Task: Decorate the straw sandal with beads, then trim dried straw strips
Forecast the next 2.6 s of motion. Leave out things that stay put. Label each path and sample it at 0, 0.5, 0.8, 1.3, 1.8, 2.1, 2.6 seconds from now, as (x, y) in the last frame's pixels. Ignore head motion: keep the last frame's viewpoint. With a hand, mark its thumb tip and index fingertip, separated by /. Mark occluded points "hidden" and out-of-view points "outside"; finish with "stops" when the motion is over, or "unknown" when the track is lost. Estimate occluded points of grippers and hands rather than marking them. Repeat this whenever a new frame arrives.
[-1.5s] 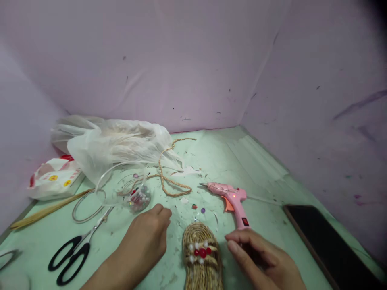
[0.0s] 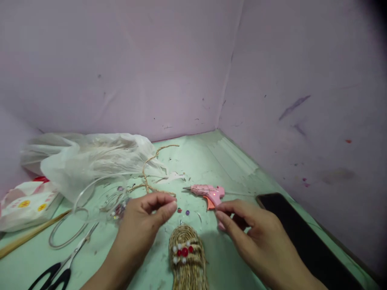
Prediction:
white pearl bead: (175, 199) (168, 244) (173, 244) hidden hidden hidden (168, 235)
left hand: (177, 202)/(175, 205) (171, 241)/(166, 248) (177, 245)/(174, 250) (178, 246)/(169, 276) (183, 250)/(187, 281) (163, 220)/(158, 247) (169, 226)/(164, 254)
right hand: (220, 215)/(215, 215) (176, 244)/(168, 248) (182, 241)/(176, 249) (180, 251)/(178, 274) (186, 230)/(189, 254) (217, 202)/(231, 234) (172, 241)/(165, 237)

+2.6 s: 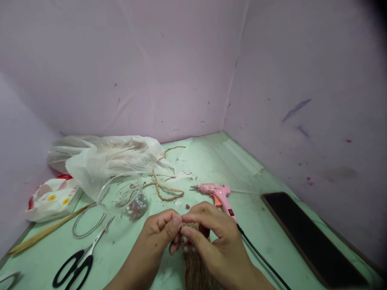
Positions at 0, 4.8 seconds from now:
left hand: (182, 215)/(179, 239) (173, 207)/(170, 209)

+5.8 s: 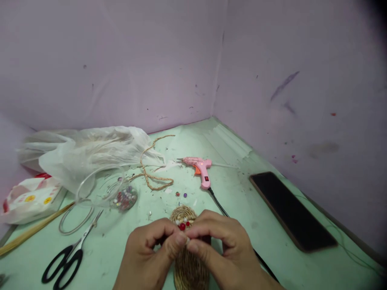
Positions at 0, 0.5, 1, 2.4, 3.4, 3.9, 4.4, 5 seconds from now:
white pearl bead: (187, 238) (193, 231) (188, 231) (188, 230) (190, 232) (186, 231) stops
left hand: (182, 231)/(176, 255) (162, 201)/(160, 215) (168, 208)/(168, 222) stops
right hand: (191, 240)/(183, 242) (201, 235)/(192, 230) (197, 231)/(190, 231) (194, 235)/(189, 234) (192, 231)/(194, 231) (192, 233)/(187, 236) stops

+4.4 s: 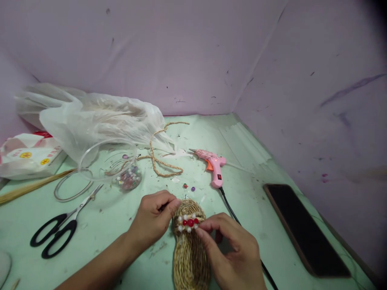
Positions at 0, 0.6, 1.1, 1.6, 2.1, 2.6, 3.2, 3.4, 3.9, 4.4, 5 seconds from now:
woven straw sandal: (191, 246) (191, 246) (191, 246) (190, 249) (189, 248) (191, 245) (189, 234) (191, 232) (191, 233) (197, 240) (197, 238)
left hand: (178, 201)/(176, 214) (178, 201)/(176, 214) (175, 199)/(172, 209) (166, 233)/(172, 223) (165, 251)/(174, 255) (151, 250)/(163, 246) (167, 246)/(174, 238) (168, 241)/(173, 237) (165, 235)/(171, 229) (154, 203)/(159, 198) (98, 165)/(104, 163)
right hand: (204, 230)/(199, 234) (205, 232)/(199, 232) (233, 212)/(219, 210) (205, 235)/(204, 218) (201, 240)/(206, 234) (207, 232)/(196, 220) (200, 257)/(194, 253) (202, 253)/(195, 252) (203, 250)/(199, 252) (219, 248)/(210, 243) (189, 188)/(183, 194)

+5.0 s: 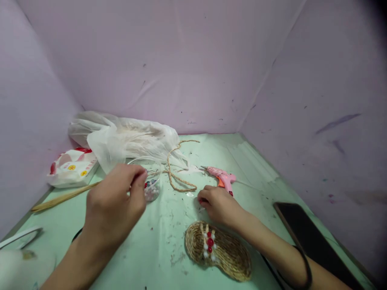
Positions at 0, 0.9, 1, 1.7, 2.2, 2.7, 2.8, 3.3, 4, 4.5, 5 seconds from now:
woven straw sandal: (218, 251) (218, 251) (218, 251) (216, 248) (218, 249) (218, 249) (218, 250) (204, 250) (203, 242) (201, 237) (200, 233)
left hand: (143, 179)/(146, 177) (117, 167)/(120, 164) (126, 173)/(130, 170) (179, 211)/(180, 221) (160, 255)/(161, 246) (178, 243)/(178, 228) (181, 244)/(179, 223) (178, 215)/(182, 205) (188, 240)/(190, 252) (186, 284)/outside (184, 225)/(185, 238)
right hand: (204, 202)/(199, 208) (157, 158)/(156, 165) (174, 163)/(171, 168) (248, 273)/(241, 267) unknown

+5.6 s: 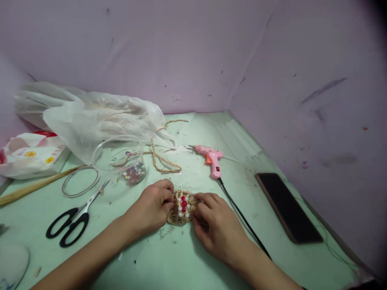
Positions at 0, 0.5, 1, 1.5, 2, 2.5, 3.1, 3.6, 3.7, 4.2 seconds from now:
woven straw sandal: (186, 208) (192, 215) (198, 181) (184, 173) (206, 117) (200, 117) stops
left hand: (170, 202)/(172, 214) (177, 204)/(180, 190) (179, 181)/(179, 183) (189, 187)/(187, 178) (176, 180)/(179, 187) (179, 181)/(180, 189) (179, 187)/(182, 192) (180, 187)/(183, 192) (179, 187)/(183, 193) (178, 190)/(183, 194)
right hand: (198, 219)/(193, 219) (204, 217)/(201, 198) (200, 185)/(196, 177) (179, 202)/(193, 167) (210, 120)/(211, 115) (218, 139)/(225, 148) (218, 182)/(213, 172) (216, 178)/(214, 171) (215, 177)/(214, 173) (214, 167)/(218, 161)

